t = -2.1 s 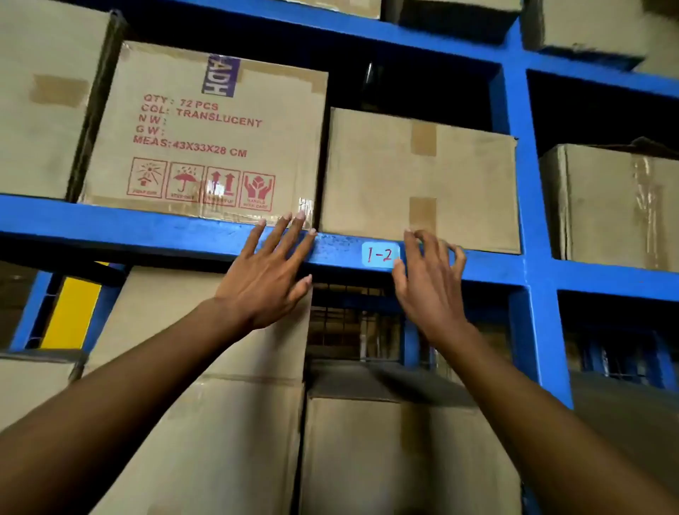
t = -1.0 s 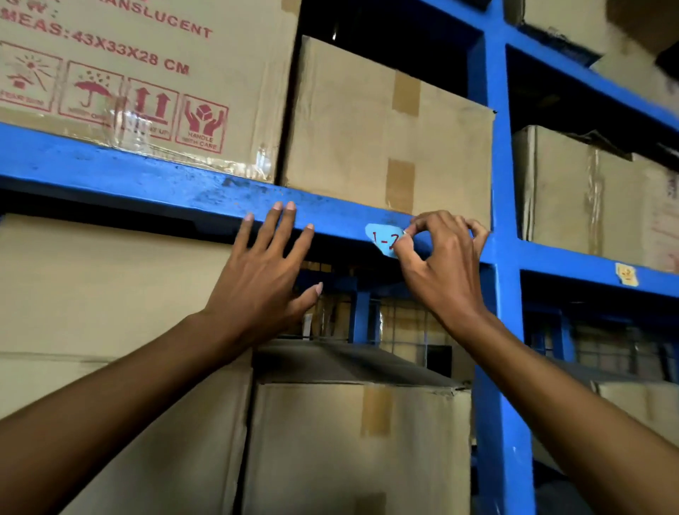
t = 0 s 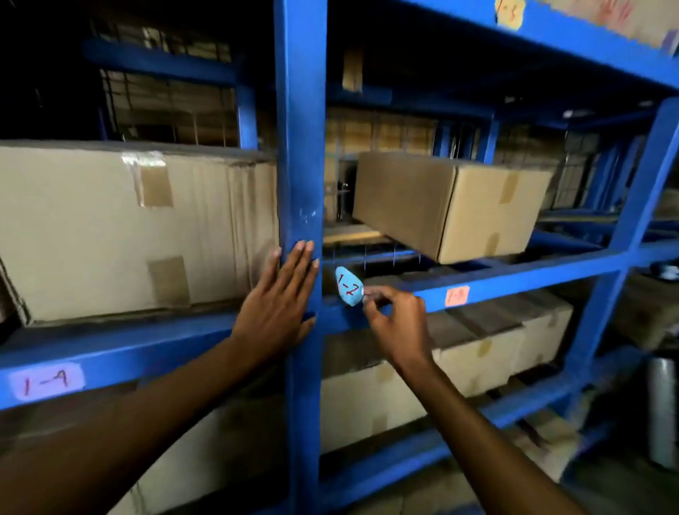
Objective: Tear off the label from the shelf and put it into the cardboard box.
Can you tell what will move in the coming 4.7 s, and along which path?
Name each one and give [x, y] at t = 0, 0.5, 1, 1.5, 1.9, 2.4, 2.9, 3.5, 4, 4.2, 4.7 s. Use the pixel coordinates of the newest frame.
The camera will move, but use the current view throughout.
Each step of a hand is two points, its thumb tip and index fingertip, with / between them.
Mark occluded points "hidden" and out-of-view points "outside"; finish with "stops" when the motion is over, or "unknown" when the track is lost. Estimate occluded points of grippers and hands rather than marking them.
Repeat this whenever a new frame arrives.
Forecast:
light blue 1-2 label: [349, 286] outside outside outside outside outside outside stops
left hand: [319, 313]/[314, 253] [308, 489]/[317, 425] outside/[321, 461] outside/[324, 462] outside/[323, 463] outside/[321, 462] outside/[320, 465] [138, 492]/[160, 411] outside outside outside
right hand: [366, 300]/[360, 292] outside outside outside outside outside outside [226, 424]/[222, 420] [63, 390]/[95, 356] [51, 393]/[80, 365] [63, 373]/[90, 369]

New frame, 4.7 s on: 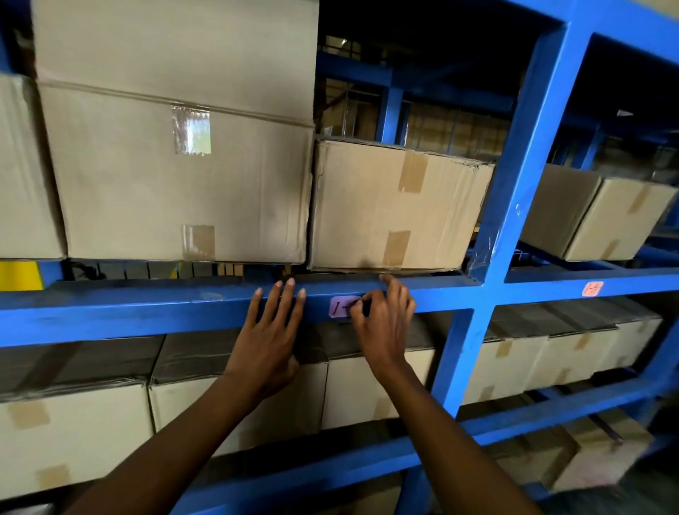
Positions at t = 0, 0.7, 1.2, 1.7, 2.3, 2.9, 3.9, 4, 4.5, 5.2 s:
purple 1-4 label: [345, 307] [439, 330] [492, 400] outside outside stops
left hand: [303, 346]/[300, 285] [358, 352]/[370, 302] [471, 396]/[479, 353] [459, 438]/[464, 400] [463, 449]/[470, 405] [489, 427]/[490, 386] [627, 93]/[674, 22] [617, 87]/[661, 15] [589, 104]/[654, 21] [598, 105]/[644, 32]
right hand: [360, 298]/[368, 298] [455, 335]/[456, 339] [525, 400]/[522, 396] outside outside [523, 475]/[519, 478] outside outside outside outside

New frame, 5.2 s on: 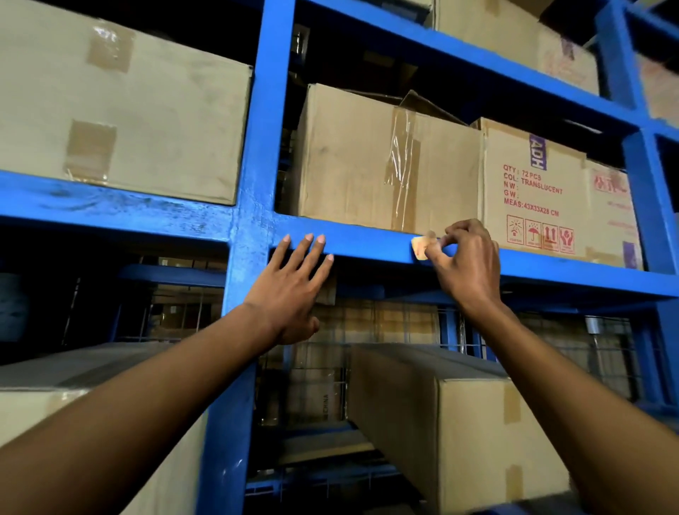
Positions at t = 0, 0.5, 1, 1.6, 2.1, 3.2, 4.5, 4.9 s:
pale orange 1-3 label: [424, 247] [328, 393] outside hidden hidden hidden hidden hidden
left hand: [321, 315]/[331, 245] [249, 470]/[251, 380] outside outside outside outside outside outside
right hand: [434, 243]/[438, 250] [347, 401]/[347, 403] outside unknown

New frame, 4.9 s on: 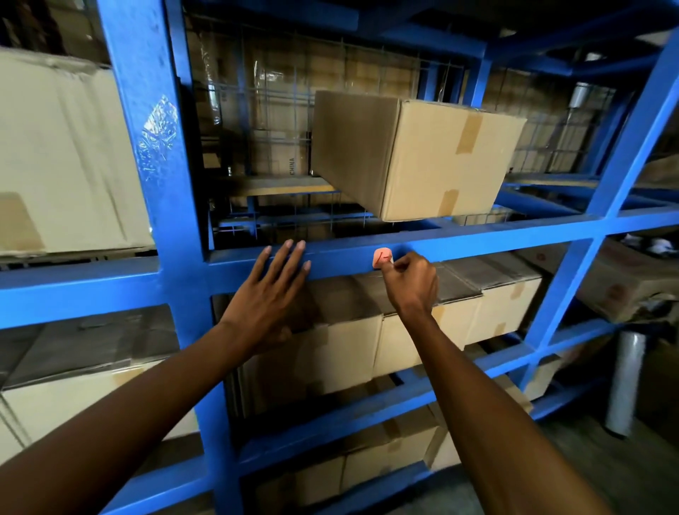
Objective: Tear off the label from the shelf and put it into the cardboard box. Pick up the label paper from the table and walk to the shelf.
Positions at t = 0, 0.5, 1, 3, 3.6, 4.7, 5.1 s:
salmon pink 1-5 label: [382, 258] [329, 285] [273, 446] hidden outside stops
left hand: [298, 326]/[305, 252] [212, 361]/[237, 305] [192, 445]/[214, 384] [220, 507]/[242, 447] outside unknown
right hand: [382, 255]/[394, 264] [331, 303]/[338, 309] [265, 479]/[266, 479] outside outside unknown

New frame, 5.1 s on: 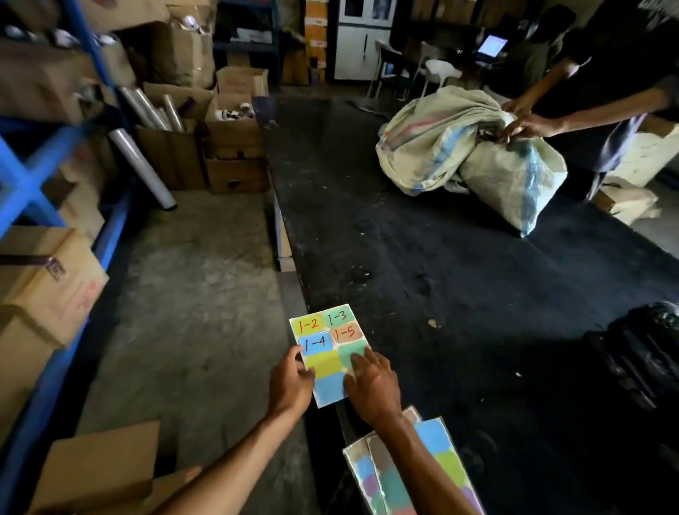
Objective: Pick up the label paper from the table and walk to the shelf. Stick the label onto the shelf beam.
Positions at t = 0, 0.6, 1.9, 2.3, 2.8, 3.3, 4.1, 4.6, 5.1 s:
sheet of colored labels: [330, 354] [82, 359] hidden hidden hidden hidden hidden hidden hidden
lime green 1-2 label: [309, 325] [40, 302] hidden hidden hidden hidden hidden hidden hidden
blue 1-4 label: [315, 343] [60, 328] hidden hidden hidden hidden hidden hidden hidden
left hand: [311, 373]/[305, 352] [94, 365]/[59, 310] unknown
right hand: [347, 372]/[352, 350] [177, 299]/[175, 315] unknown

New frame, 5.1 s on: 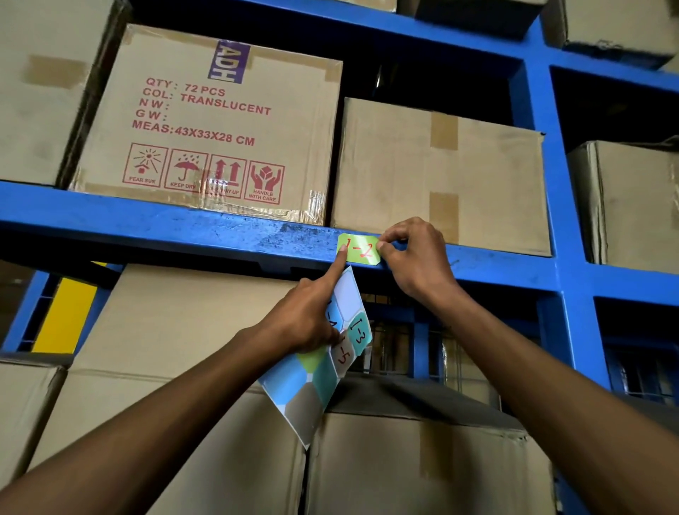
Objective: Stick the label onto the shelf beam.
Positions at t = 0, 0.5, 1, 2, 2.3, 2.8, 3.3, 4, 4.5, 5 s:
sheet of colored labels: [320, 359] [323, 357] [315, 335] [314, 367] [305, 385] [302, 450] outside outside outside outside
blue 1-4 label: [333, 317] [335, 322] [331, 300] [329, 331] [312, 339] [283, 404] [266, 478] outside outside outside
left hand: [344, 335]/[343, 238] [342, 336]/[342, 239] [335, 318]/[344, 224] [334, 347]/[337, 246] [329, 358]/[325, 264] [306, 426]/[265, 317] [310, 507]/[263, 343] outside outside outside
right hand: [381, 238]/[376, 242] [379, 239]/[379, 244] [382, 265]/[356, 232] [400, 294]/[374, 245] [391, 294]/[378, 260] [326, 406]/[324, 389] [301, 484]/[308, 474] outside outside outside

